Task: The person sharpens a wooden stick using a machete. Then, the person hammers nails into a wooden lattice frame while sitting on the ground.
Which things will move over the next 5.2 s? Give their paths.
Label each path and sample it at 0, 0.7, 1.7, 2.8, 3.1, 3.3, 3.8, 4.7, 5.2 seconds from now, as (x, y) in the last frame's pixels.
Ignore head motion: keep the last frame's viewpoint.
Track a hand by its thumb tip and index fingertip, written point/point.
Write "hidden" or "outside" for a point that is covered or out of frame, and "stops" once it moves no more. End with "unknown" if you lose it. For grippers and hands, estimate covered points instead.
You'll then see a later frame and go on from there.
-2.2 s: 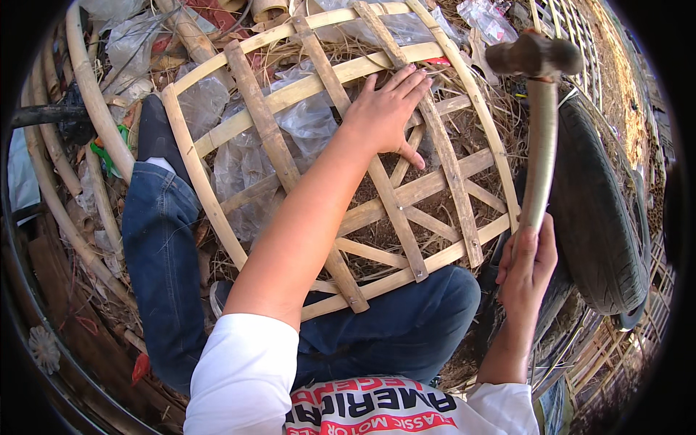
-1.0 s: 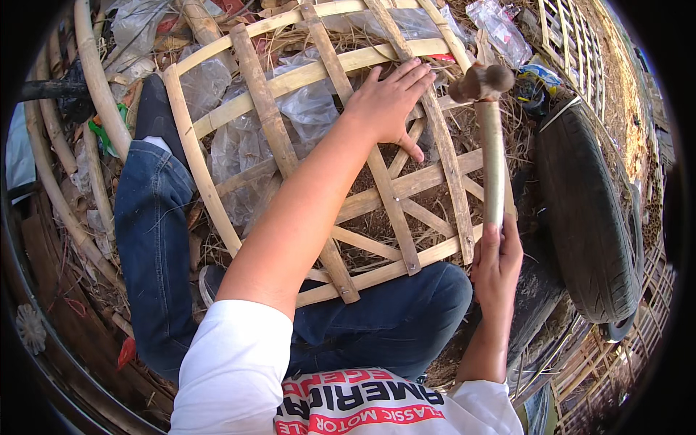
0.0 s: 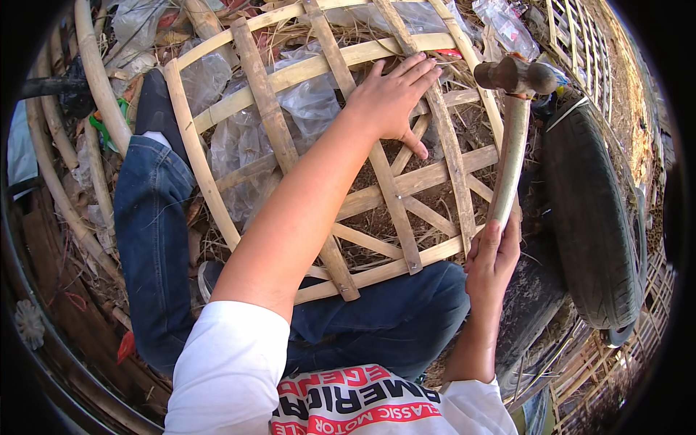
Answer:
hammer with pale handle: (514, 141) (465, 147) (474, 144) (461, 144) (481, 142) (467, 145) (467, 145) (528, 141) (513, 134)
right hand: (489, 215)/(483, 212) (460, 218)/(459, 215) (462, 216)/(462, 209) (459, 213)/(459, 206) (470, 217)/(469, 207) (466, 214)/(464, 208) (468, 225)/(466, 215) (505, 233)/(499, 219) (480, 217)/(479, 207)

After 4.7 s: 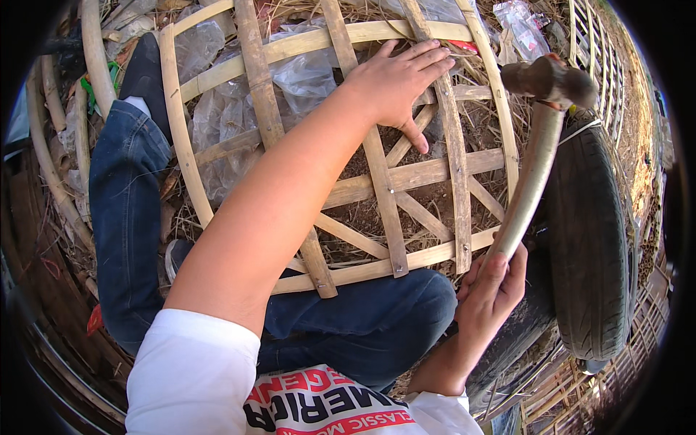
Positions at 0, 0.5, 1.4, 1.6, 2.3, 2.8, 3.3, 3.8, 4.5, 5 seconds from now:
hammer with pale handle: (541, 152) (523, 142) (459, 332) (450, 343) (431, 324) (433, 314) (438, 303) (441, 303) (442, 345) (442, 345)
bamboo lattice frame: (339, 133) (339, 133) (363, 127) (363, 121) (374, 124) (353, 2) (365, 114) (352, 103) (342, 125) (355, 106)
left hand: (417, 142)/(451, 60) (420, 144)/(454, 60) (398, 192)/(396, 139) (373, 168)/(346, 147) (387, 143)/(325, 146) outside/(244, 20) (354, 151)/(314, 158) (367, 141)/(328, 140) (356, 246)/(340, 223) (378, 159)/(341, 137)
right hand: (502, 249)/(496, 232) (477, 227)/(476, 216) (426, 368)/(431, 364) (416, 373)/(421, 371) (405, 349)/(409, 348) (404, 339)/(411, 331) (412, 334)/(416, 324) (414, 332)/(418, 321) (427, 328)/(462, 318) (412, 313)/(449, 301)

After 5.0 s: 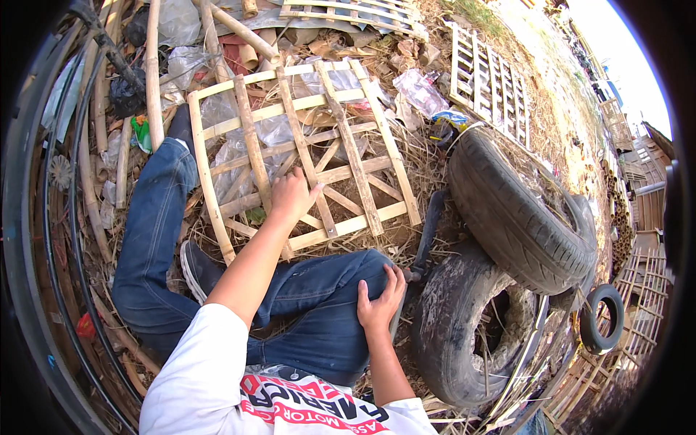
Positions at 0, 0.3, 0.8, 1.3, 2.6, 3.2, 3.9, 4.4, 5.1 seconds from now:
bamboo lattice frame: (304, 156) (306, 154) (302, 157) (297, 150) (299, 165) (296, 154) (293, 163) stops
left hand: (320, 184)/(298, 176) (326, 181)/(298, 186) (311, 164)/(281, 169) (297, 165)/(272, 171) (308, 185)/(284, 189) (309, 180)/(294, 173) (198, 229)/(192, 222) (328, 327)/(335, 287) (322, 333)/(331, 284)
right hand: (363, 282)/(388, 266) (360, 283)/(386, 265) (379, 255)/(391, 245) (342, 181)/(365, 152) (371, 190)/(387, 165) (386, 243)/(388, 230) (339, 302)/(374, 278) (338, 302)/(373, 277) (353, 307)/(377, 290)

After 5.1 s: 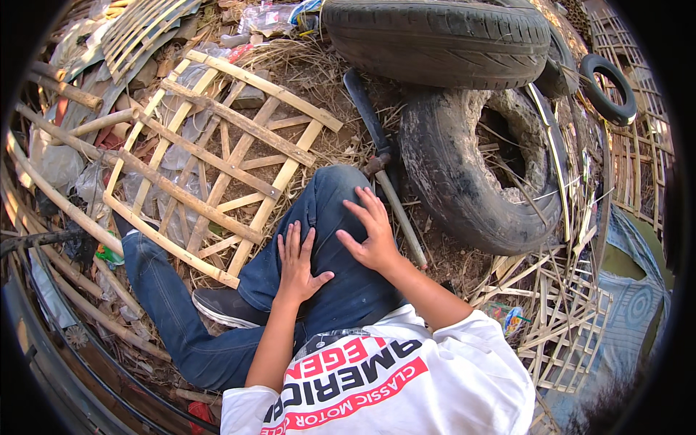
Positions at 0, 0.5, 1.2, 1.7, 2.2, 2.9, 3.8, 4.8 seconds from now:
short flat bamboo stick: (526, 196) (526, 196) (526, 196) (526, 196) (520, 191) (562, 192) (349, 218) (337, 208)
right hand: (341, 233)/(349, 201) (389, 231)/(396, 216) (374, 239)/(380, 211) (395, 254)/(395, 236) (541, 203)/(554, 198) (603, 245)/(597, 245) (413, 185)/(412, 192) (332, 222)/(327, 213)

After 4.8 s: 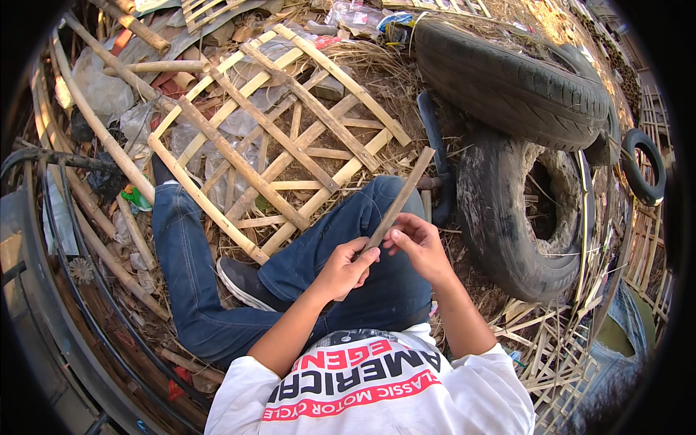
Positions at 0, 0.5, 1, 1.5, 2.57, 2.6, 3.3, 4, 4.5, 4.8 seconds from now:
short flat bamboo stick: (389, 217) (389, 212) (408, 208) (417, 177) (327, 161) (325, 161) (295, 203) (304, 205) (319, 208) (312, 213)
machete with black handle: (437, 147) (437, 147) (437, 147) (433, 151) (450, 141) (453, 143) (493, 128) (472, 125) (473, 137) (499, 135)
left hand: (375, 248)/(376, 257) (374, 277)/(358, 294) (394, 278)/(363, 281) (394, 252)/(368, 241) (331, 244)/(312, 243) (327, 244)/(307, 244) (304, 264)/(287, 269) (312, 260)/(294, 265) (322, 265)/(305, 268) (316, 268)/(298, 272)
right hand: (392, 230)/(387, 220) (393, 217)/(387, 221) (413, 223)/(408, 223) (433, 221)/(443, 208) (459, 179)/(475, 168) (466, 176)/(482, 163) (536, 97)/(548, 83) (505, 101)/(517, 92) (493, 96)/(505, 92) (539, 88)/(546, 84)

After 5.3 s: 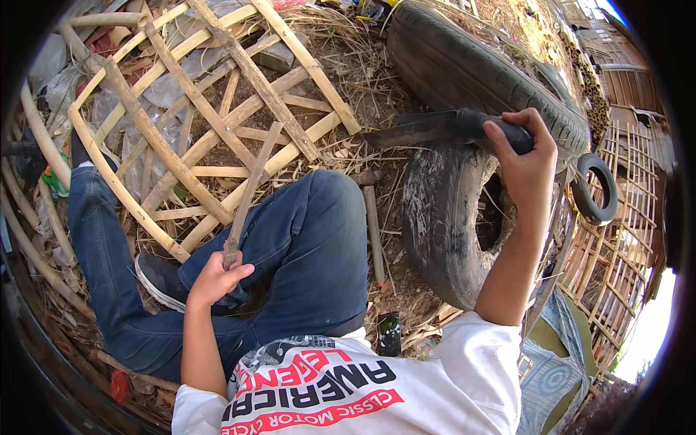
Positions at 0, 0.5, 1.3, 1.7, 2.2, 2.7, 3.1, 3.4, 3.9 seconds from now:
short flat bamboo stick: (250, 194) (359, 201) (464, 239) (465, 238) (473, 239) (471, 238) (469, 234) (471, 238) (474, 237)
machete with black handle: (446, 127) (436, 200) (454, 229) (450, 224) (458, 225) (457, 224) (454, 223) (455, 223) (459, 218)
left hand: (252, 268)/(231, 271) (302, 268)/(276, 262) (405, 252)/(404, 245) (408, 249)/(403, 242) (418, 248)/(414, 240) (415, 251)/(409, 243) (414, 247)/(408, 244) stops
right hand: (489, 130)/(505, 119) (460, 245)/(464, 220) (425, 300)/(454, 286) (426, 286)/(451, 274) (433, 286)/(459, 273) (427, 283)/(450, 281) (432, 283)/(453, 280) (434, 281)/(451, 280) (438, 280)/(454, 274)

